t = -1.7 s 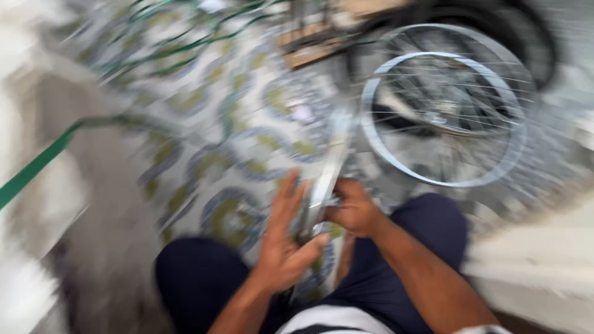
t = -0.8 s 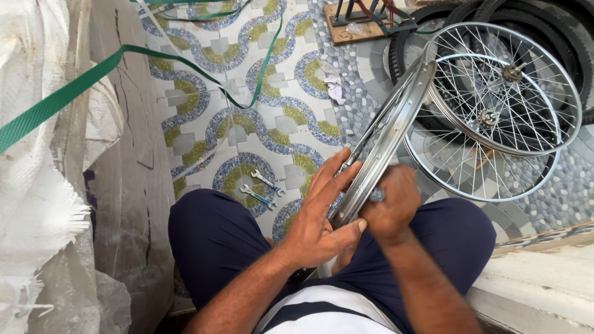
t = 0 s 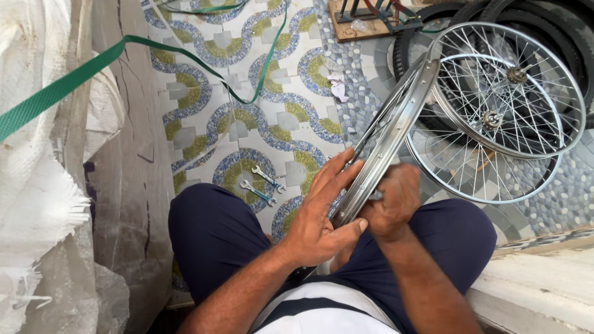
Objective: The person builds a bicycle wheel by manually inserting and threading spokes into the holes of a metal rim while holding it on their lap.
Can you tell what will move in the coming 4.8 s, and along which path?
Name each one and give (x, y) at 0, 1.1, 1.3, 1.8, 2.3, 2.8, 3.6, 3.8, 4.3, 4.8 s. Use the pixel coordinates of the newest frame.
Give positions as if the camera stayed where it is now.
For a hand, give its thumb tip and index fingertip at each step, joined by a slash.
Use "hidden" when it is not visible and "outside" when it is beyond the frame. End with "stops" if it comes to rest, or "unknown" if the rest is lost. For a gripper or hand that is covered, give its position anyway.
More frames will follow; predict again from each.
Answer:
silver spoked bicycle wheel: (371, 173) (371, 170) (366, 170) (367, 169) (368, 169) (373, 173) (365, 171) (366, 171) (360, 164) (370, 171)
left hand: (361, 224)/(357, 161) (355, 224)/(352, 155) (359, 223)/(345, 152) (371, 226)/(353, 157) (371, 225)/(354, 158) (374, 233)/(362, 162) (367, 228)/(353, 161) (370, 229)/(354, 161) (374, 182)/(369, 110) (354, 232)/(346, 172)
right hand: (350, 179)/(367, 170) (376, 180)/(367, 161) (356, 180)/(362, 163) (360, 180)/(366, 156) (355, 187)/(354, 165) (381, 189)/(369, 166) (360, 186)/(352, 159) (347, 186)/(350, 162) (375, 179)/(372, 172) (372, 174)/(359, 161)

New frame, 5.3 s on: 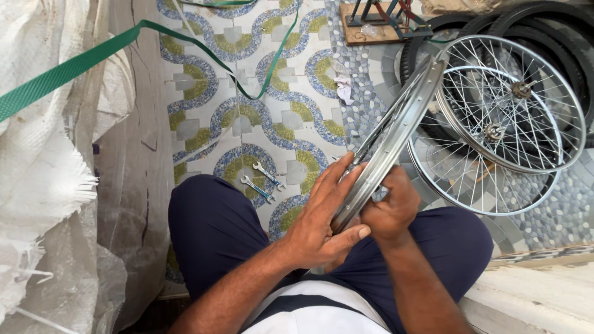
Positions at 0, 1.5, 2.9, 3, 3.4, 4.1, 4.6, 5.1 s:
silver spoked bicycle wheel: (373, 173) (373, 169) (375, 172) (378, 172) (374, 172) (361, 160) (373, 167) (375, 170)
left hand: (367, 233)/(357, 167) (358, 225)/(353, 167) (358, 228)/(356, 167) (363, 228)/(361, 168) (362, 229)/(359, 167) (375, 178)/(373, 105) (361, 218)/(368, 148) (372, 221)/(365, 156)
right hand: (357, 184)/(375, 176) (351, 183)/(362, 162) (353, 183)/(363, 164) (358, 171)/(377, 168) (377, 185)/(366, 161) (377, 177)/(377, 170) (386, 173)/(377, 154) (374, 187)/(382, 173)

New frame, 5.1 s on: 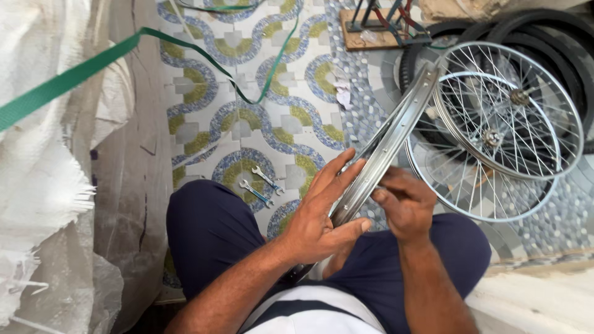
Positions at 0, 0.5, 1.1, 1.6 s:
silver spoked bicycle wheel: (370, 174) (357, 168) (375, 175) (368, 175)
left hand: (367, 226)/(360, 161) (380, 165)/(376, 103) (352, 230)/(359, 169) (353, 232)/(354, 168)
right hand: (370, 191)/(378, 177) (364, 183)/(370, 169) (379, 177)/(367, 162) (361, 189)/(370, 177)

